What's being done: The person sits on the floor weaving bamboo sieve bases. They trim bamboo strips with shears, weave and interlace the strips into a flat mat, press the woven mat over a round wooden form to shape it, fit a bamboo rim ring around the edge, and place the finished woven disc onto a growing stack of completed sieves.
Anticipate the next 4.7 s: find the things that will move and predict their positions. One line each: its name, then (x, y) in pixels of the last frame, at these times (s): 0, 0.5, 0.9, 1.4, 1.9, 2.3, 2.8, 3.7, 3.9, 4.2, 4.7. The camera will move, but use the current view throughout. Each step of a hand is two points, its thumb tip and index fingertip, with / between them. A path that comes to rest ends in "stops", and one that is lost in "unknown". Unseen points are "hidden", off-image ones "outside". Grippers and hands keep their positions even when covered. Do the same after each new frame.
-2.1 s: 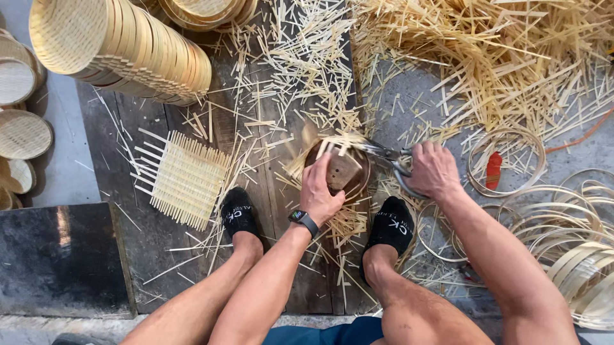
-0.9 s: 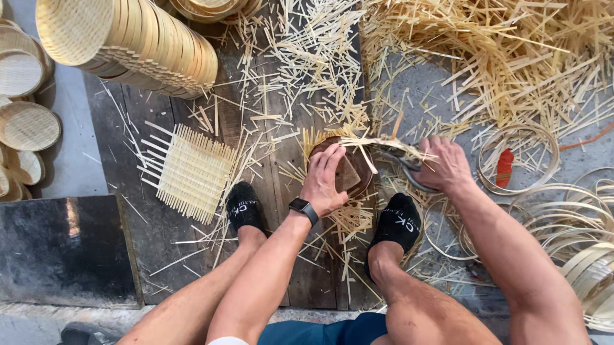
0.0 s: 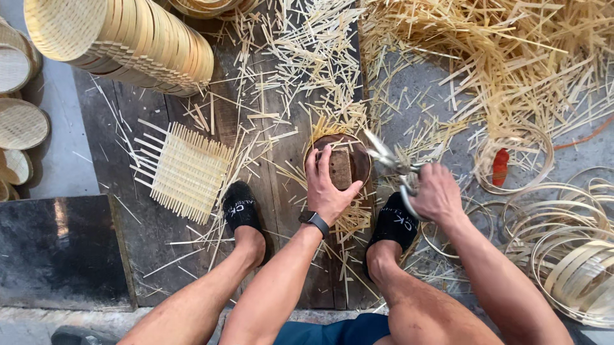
large metal shears: (398, 170) (397, 160) (399, 157) (400, 159) (396, 154) (396, 158) (432, 137) (422, 136) stops
round wooden form with block handle: (341, 166) (352, 163) (358, 166) (368, 173) (372, 169) (366, 167) (357, 161) (367, 173) (366, 180) (362, 173) (358, 173)
round woven bamboo sieve: (338, 164) (348, 160) (353, 164) (362, 171) (366, 167) (359, 167) (353, 162) (365, 173) (364, 180) (361, 175) (352, 167)
left hand: (357, 184)/(326, 146) (361, 184)/(347, 142) (361, 180)/(348, 141) (365, 190)/(370, 149) (382, 189)/(378, 149) (366, 195)/(382, 159) (337, 132)/(331, 132) (341, 167)/(330, 159) (340, 173)/(338, 170) (334, 183)/(337, 184) (332, 183)/(328, 173)
right hand: (404, 187)/(426, 177) (411, 174)/(434, 159) (415, 170)/(437, 152) (424, 170)/(439, 152) (425, 168)/(442, 147) (421, 166)/(444, 149) (430, 154)/(468, 146) (396, 174)/(394, 173) (392, 180)/(391, 181) (390, 186)/(385, 189) (384, 182)/(388, 173)

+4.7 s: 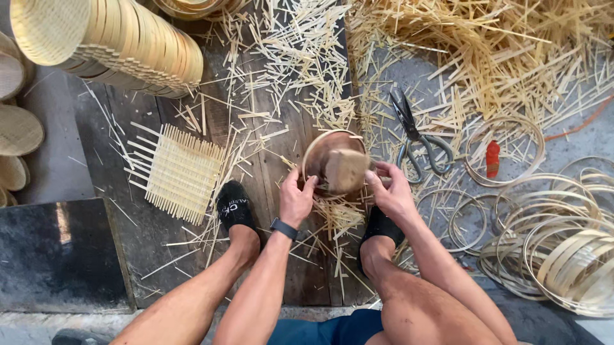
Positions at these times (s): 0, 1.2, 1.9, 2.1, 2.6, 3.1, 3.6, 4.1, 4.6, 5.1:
round wooden form with block handle: (341, 166) (327, 184) (321, 176) (317, 177) (262, 159) (264, 155) (271, 157) (279, 154) (277, 163) hidden
round woven bamboo sieve: (336, 161) (289, 114) outside outside (4, 26) hidden hidden hidden hidden hidden
woven bamboo mat: (182, 174) (182, 174) (182, 174) (182, 174) (182, 174) (177, 155) (182, 160) (174, 159) (267, 105) (307, 157)
left hand: (315, 178)/(311, 167) (272, 159)/(283, 143) (27, 25)/(26, 19) (41, 29)/(24, 14) (263, 148)/(262, 139) (169, 181)/(146, 160) (180, 185)/(150, 163) (185, 180)/(173, 166) (236, 165)/(242, 159) (263, 163)/(254, 152)
right hand: (366, 174)/(371, 165) (358, 184)/(343, 189) (362, 176)/(346, 180) (358, 176)/(341, 180) (320, 149)/(313, 147) (324, 166)/(322, 172) (326, 167)/(324, 170) (330, 166)/(330, 167) (359, 151)/(342, 153) (335, 160)/(337, 153)

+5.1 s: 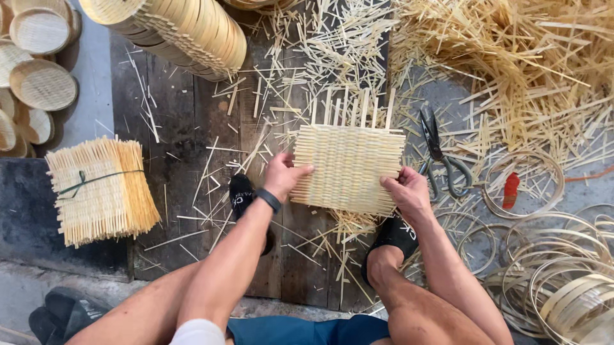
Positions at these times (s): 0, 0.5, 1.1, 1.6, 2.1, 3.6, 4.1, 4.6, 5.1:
bamboo rim ring: (524, 185) (524, 185) (542, 178) (568, 209) (415, 221) (355, 184) (356, 166) stops
left hand: (312, 168)/(304, 157) (315, 171)/(311, 161) (291, 144)/(275, 127) (406, 229)/(407, 206) (437, 229)/(449, 225) (311, 152)/(303, 171) (316, 160)/(314, 156) stops
right hand: (382, 178)/(383, 171) (415, 177)/(420, 171) (535, 201)/(536, 201) (569, 263)/(565, 251) (554, 306)/(560, 283) (385, 165)/(370, 185) (385, 169)/(391, 160) stops

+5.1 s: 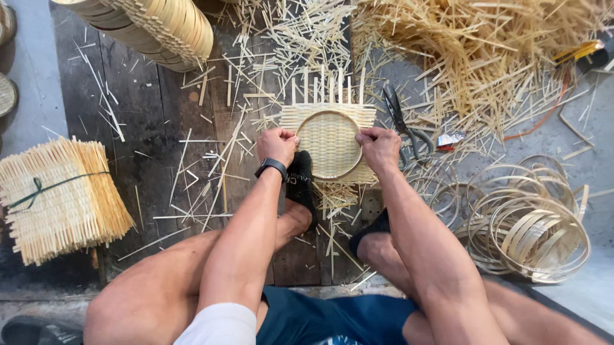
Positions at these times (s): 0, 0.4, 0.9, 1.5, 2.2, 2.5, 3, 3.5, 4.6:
large metal shears: (402, 127) (402, 127) (402, 127) (402, 127) (402, 127) (415, 116) (413, 125) (373, 137) (388, 125)
round wooden form with block handle: hidden hidden hidden hidden hidden (328, 130) (337, 121) (337, 125) (345, 136)
woven bamboo mat: (329, 143) (330, 141) (343, 131) (334, 145) (345, 113) (329, 125) (335, 120) (334, 124) (343, 136)
bamboo rim ring: (328, 145) (330, 144) (337, 133) (334, 138) hidden hidden hidden hidden hidden
left hand: (298, 136)/(293, 135) (299, 136)/(294, 135) (328, 105)/(328, 102) (328, 99)/(328, 103) (340, 138)/(335, 130) (320, 154)/(318, 146) (346, 138)/(339, 102) (345, 143)/(327, 108) (337, 155)/(347, 119)
right hand: (359, 135)/(363, 129) (360, 135)/(364, 129) (312, 178)/(315, 138) (336, 96)/(339, 105) (488, 112)/(489, 120) (411, 138)/(427, 123) (404, 151)/(406, 149) (366, 149)/(374, 163) (394, 136)/(407, 124)

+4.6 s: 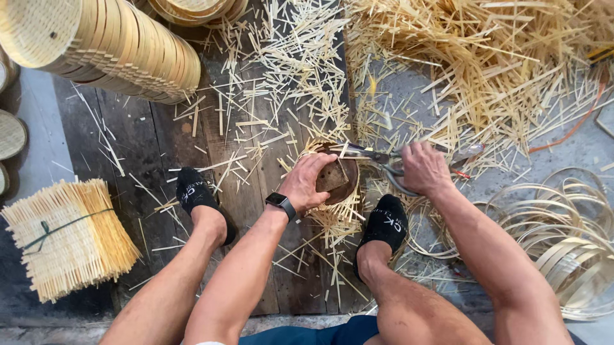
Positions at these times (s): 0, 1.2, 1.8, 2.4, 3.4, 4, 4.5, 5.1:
large metal shears: (382, 159) (384, 162) (375, 160) (382, 166) (386, 169) (430, 140) (425, 138) (425, 138)
left hand: (325, 195)/(334, 158) (332, 193)/(317, 154) (328, 194)/(322, 154) (314, 189)/(336, 168) (321, 200)/(321, 153) (311, 159)/(301, 141) (334, 154)/(328, 149) (310, 181)/(307, 181)
right hand: (391, 168)/(406, 153) (391, 162)/(403, 149) (384, 166)/(402, 153) (402, 162)/(405, 153) (403, 161)/(407, 152) (405, 155)/(443, 146) (356, 169)/(360, 169) (359, 184)/(359, 186)

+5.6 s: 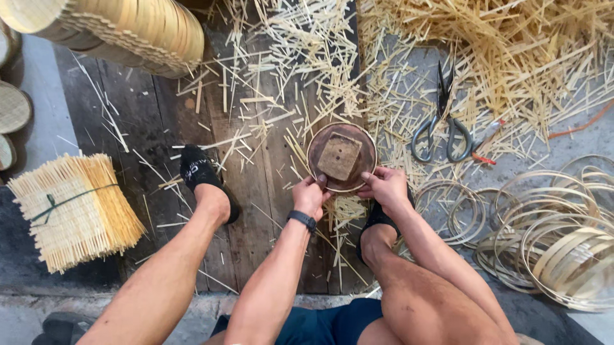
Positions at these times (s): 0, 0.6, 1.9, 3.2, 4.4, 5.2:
round wooden form with block handle: (341, 158) (353, 164) (423, 135) (411, 135) hidden hidden
woven bamboo mat: (342, 158) (345, 152) outside outside outside outside
tall stack of woven sieves: (110, 32) (110, 32) (110, 32) (110, 32) (49, 13) outside
left hand: (325, 176)/(327, 173) (323, 153)/(322, 140) (244, 72)/(249, 41) (213, 99)/(129, 89) (168, 42)/(137, 52) outside/(28, 3)
right hand: (361, 171)/(358, 173) (345, 183)/(362, 149) (405, 138)/(447, 103) (406, 135)/(422, 85) (230, 35)/(229, 10) (235, 37)/(234, 11)

